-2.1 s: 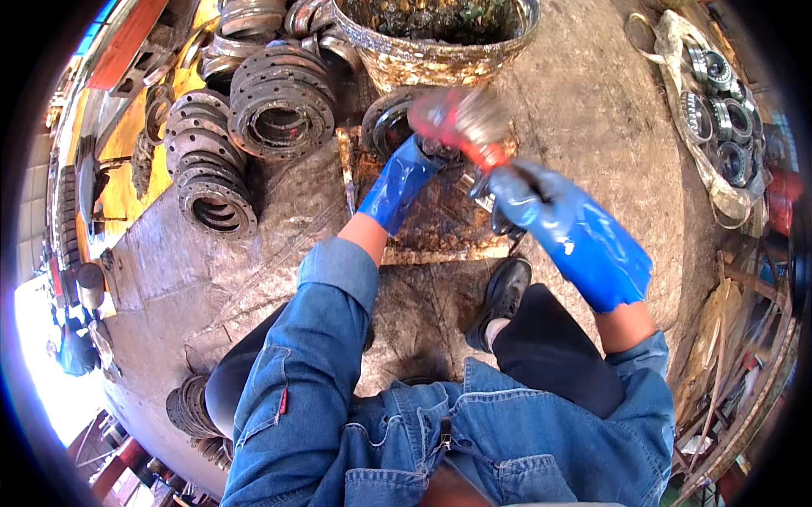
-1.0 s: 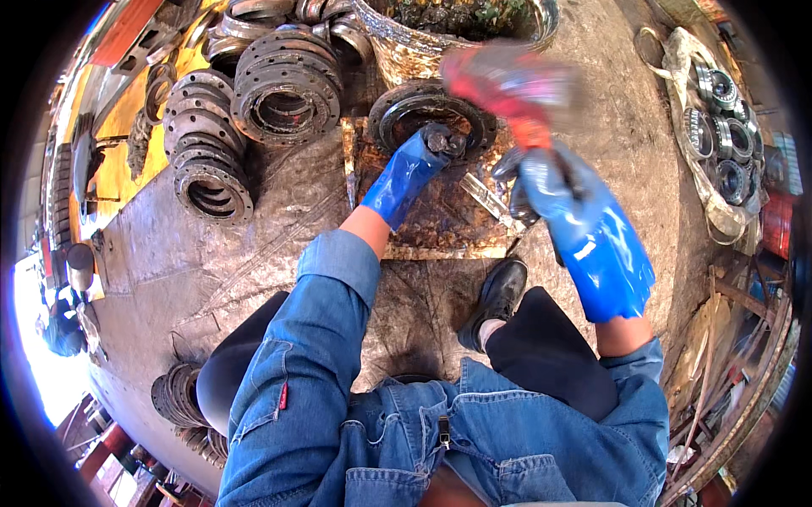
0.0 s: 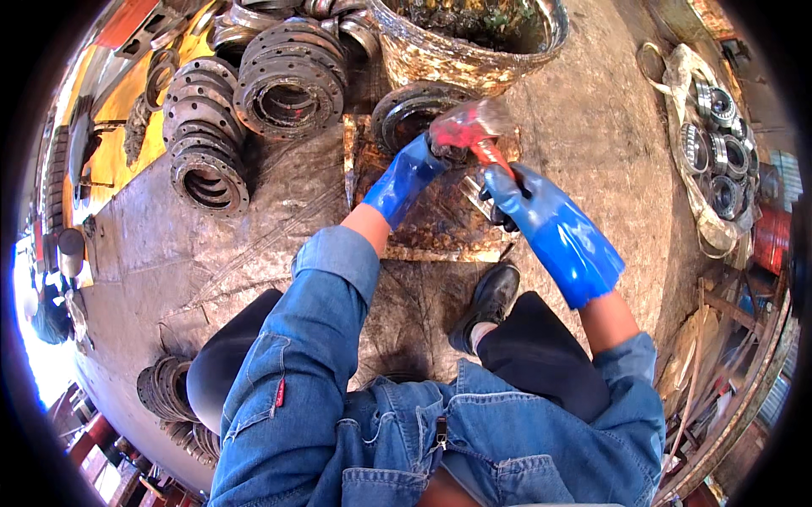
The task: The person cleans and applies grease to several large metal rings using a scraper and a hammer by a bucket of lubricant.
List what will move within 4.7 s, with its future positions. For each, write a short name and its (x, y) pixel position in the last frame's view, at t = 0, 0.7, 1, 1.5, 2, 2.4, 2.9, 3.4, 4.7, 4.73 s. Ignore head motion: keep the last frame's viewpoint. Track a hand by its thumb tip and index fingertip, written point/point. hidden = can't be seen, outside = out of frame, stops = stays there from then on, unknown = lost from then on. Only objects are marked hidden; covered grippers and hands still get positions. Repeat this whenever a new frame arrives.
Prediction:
red-handled hammer: (488, 150) (524, 114) (477, 172) (486, 159) (585, 147) (494, 123) (480, 164) (483, 170) (569, 225) (576, 235)
dark steel chisel: (444, 150) (432, 135) (430, 129) (433, 146) (438, 142) (429, 144) (430, 147) (431, 150) (402, 251) (399, 254)
left hand: (461, 147)/(471, 135) (451, 144)/(454, 139) (452, 132)/(456, 128) (450, 140)/(455, 130) (450, 153)/(450, 135) (446, 156)/(451, 143) (454, 148)/(459, 141) (455, 165)/(459, 151) (426, 228)/(426, 229) (423, 237)/(421, 236)
right hand: (494, 174)/(497, 188) (515, 163)/(509, 157) (480, 191)/(499, 189) (489, 187)/(492, 180) (532, 182)/(506, 168) (524, 153)/(506, 157) (488, 192)/(498, 190) (487, 190)/(505, 193) (555, 223)/(563, 218) (546, 224)/(554, 221)

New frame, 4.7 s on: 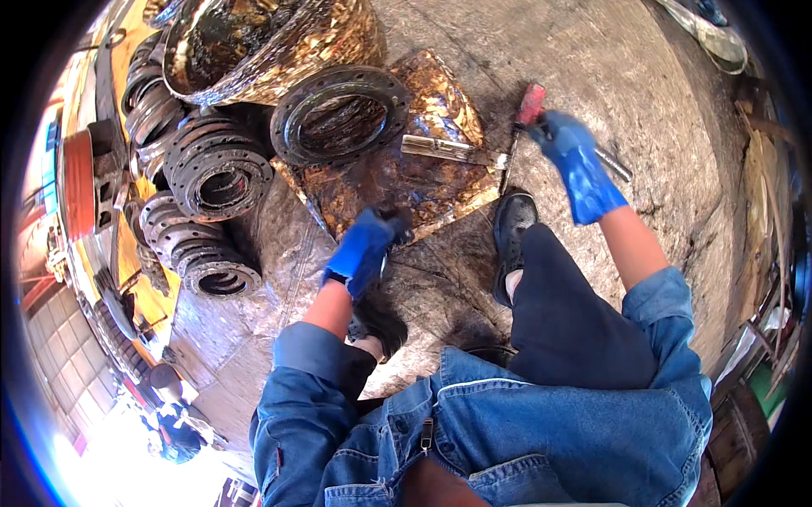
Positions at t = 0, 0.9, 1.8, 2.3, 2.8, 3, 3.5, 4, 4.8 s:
wide metal flange ring with bolt holes: (340, 117) (357, 116) (319, 194) (317, 220) (313, 215) stops
flat metal scraper with bolt T-handle: (449, 151) (444, 138) (429, 154) (431, 160) (355, 155) (357, 154) (399, 185) (395, 213) (357, 147)
left hand: (405, 219)/(406, 217) (367, 75)/(343, 71) (278, 211)/(274, 210) (290, 233)/(283, 217) (264, 214)/(278, 207) (261, 218)/(277, 208) (260, 214)/(277, 204) (263, 207)/(281, 198) (261, 205)/(282, 195)
right hand: (535, 131)/(543, 123) (491, 119)/(502, 114) (494, 157)/(490, 149) (474, 169)/(465, 157) (390, 149)/(407, 141) (390, 149)/(406, 146) (442, 186)/(416, 171) (420, 204)/(425, 205) (378, 124)/(384, 133)

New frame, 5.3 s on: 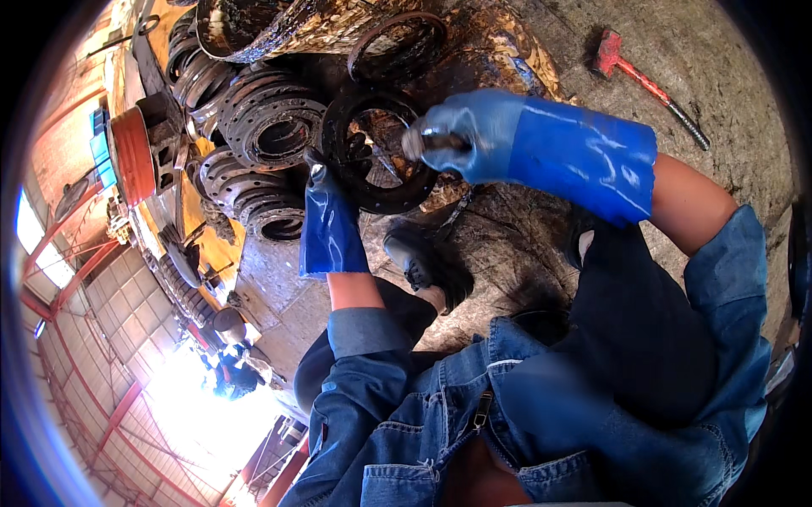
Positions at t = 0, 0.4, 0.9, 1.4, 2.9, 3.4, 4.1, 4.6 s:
flat metal scraper with bolt T-handle: (416, 139) (417, 188) (395, 76) (378, 108) (491, 19) (445, 106) (448, 107) (457, 153)
left hand: (305, 148)/(337, 129) (295, 143)/(334, 125) (302, 142)/(337, 126) (298, 142)/(338, 125) (313, 131)/(341, 117) (318, 137)/(340, 125) stops
right hand: (429, 160)/(421, 153) (477, 193)/(443, 175) (408, 59)/(435, 65) (408, 99)/(415, 98) outside (482, 116)/(471, 89) (471, 112)/(458, 92) (490, 134)/(494, 139)

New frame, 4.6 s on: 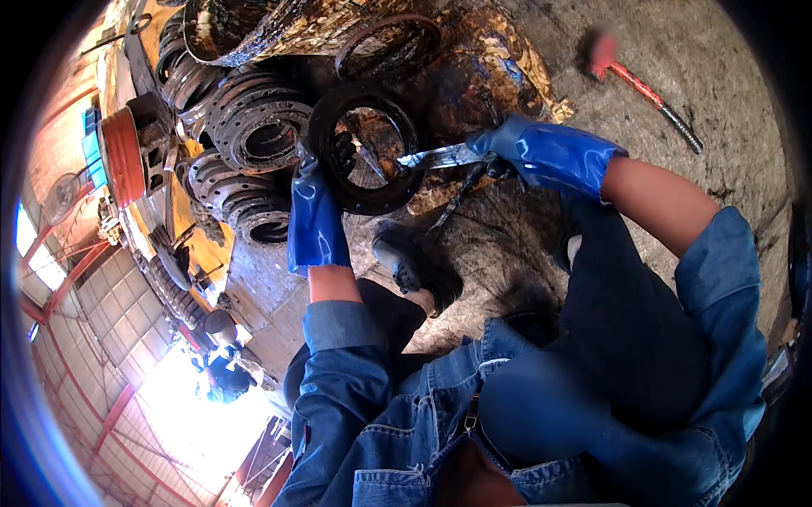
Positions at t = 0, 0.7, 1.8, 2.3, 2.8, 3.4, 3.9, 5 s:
flat metal scraper with bolt T-handle: (447, 156) (433, 27) (440, 116) (455, 144) (452, 175) (451, 109) (394, 105) (462, 9)
right hand: (480, 137)/(484, 142) (525, 5)/(508, 16) (474, 126)/(486, 126) (494, 139)/(497, 142) (481, 151)/(475, 166) (485, 87)/(486, 104) (426, 100)/(425, 95) (575, 16)/(558, 13)

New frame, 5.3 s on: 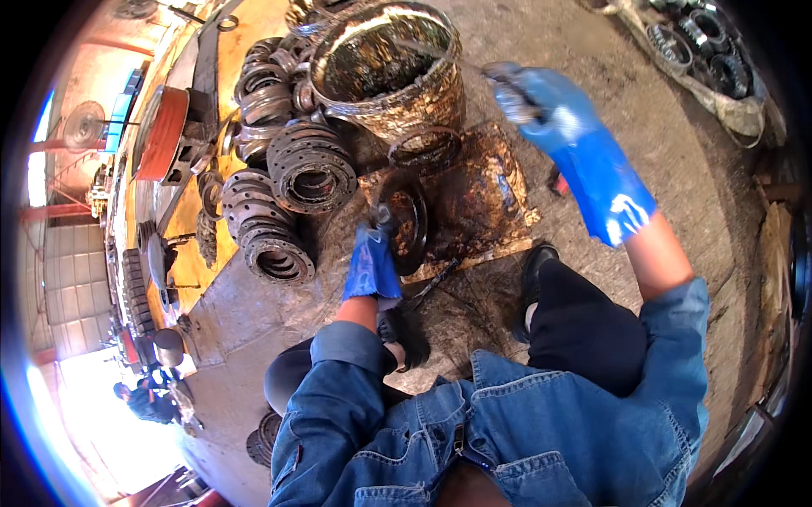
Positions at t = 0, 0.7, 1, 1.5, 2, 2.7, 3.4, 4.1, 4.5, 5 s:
wide metal flange ring with bolt holes: (403, 222) (402, 235) (402, 236) (407, 234) (409, 214) (244, 319) (266, 259) (268, 271) stops
flat metal scraper with bolt T-handle: (459, 63) (470, 95) (448, 104) (437, 112) (388, 162) (356, 200) (399, 200) (422, 180) (507, 98) (584, 94)
left hand: (383, 205)/(387, 210) (419, 239)/(416, 240) (417, 238)/(415, 239) (422, 241)/(419, 237) (428, 231)/(422, 231) (255, 274)/(267, 276) (251, 263)/(262, 261) (200, 258)/(215, 254) (236, 177)/(247, 173) (394, 162)/(383, 156)
right hand: (501, 93)/(496, 85) (492, 109)/(499, 105) (460, 106)/(462, 118) (459, 132)/(469, 120) (430, 192)/(429, 172) (393, 218)/(388, 195) (431, 219)/(432, 200) (454, 197)/(458, 178) (565, 99)/(537, 98) (639, 105)/(595, 95)

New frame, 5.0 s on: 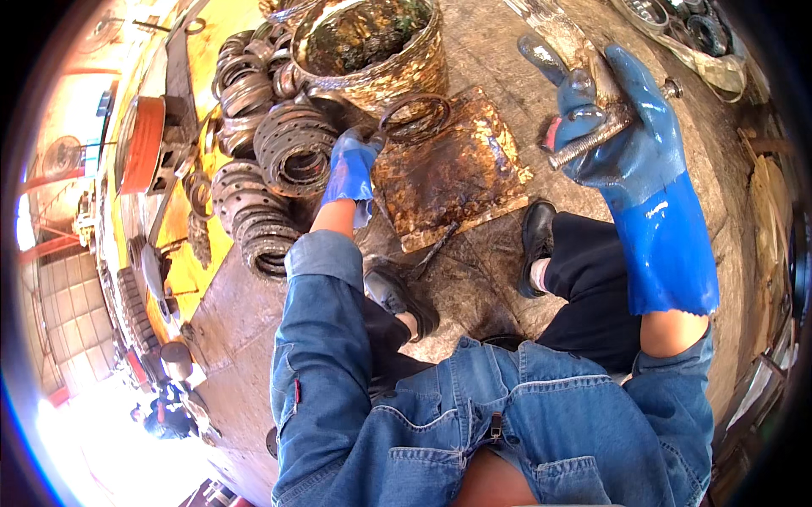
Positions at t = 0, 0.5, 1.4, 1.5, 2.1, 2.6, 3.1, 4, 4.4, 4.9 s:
thin greasy metal ring: (414, 119) (411, 120) (342, 114) (337, 113) (422, 161) (376, 202) (344, 183) (325, 211) (311, 214) (292, 211)
flat metal scraper with bolt T-handle: (571, 48) (542, 45) (468, 72) (456, 81) (398, 130) (394, 172) (366, 132) (371, 151) (380, 138) (429, 161)
left hand: (382, 136)/(370, 132) (387, 133)/(381, 122) (286, 140)/(294, 130) (288, 140)/(297, 129) (336, 179)/(307, 150) (341, 183)/(340, 157) (304, 185)/(296, 170) (282, 184)/(283, 167) (264, 201)/(273, 183) (247, 212)/(258, 199)
right hand: (623, 56)/(581, 49) (591, 64)/(551, 66) (503, 70)/(486, 72) (496, 76)/(478, 77) (435, 151)/(435, 115) (403, 169)/(422, 145) (444, 138)/(435, 117) (435, 161)/(414, 139) (434, 125)/(453, 122) (450, 102)/(466, 119)

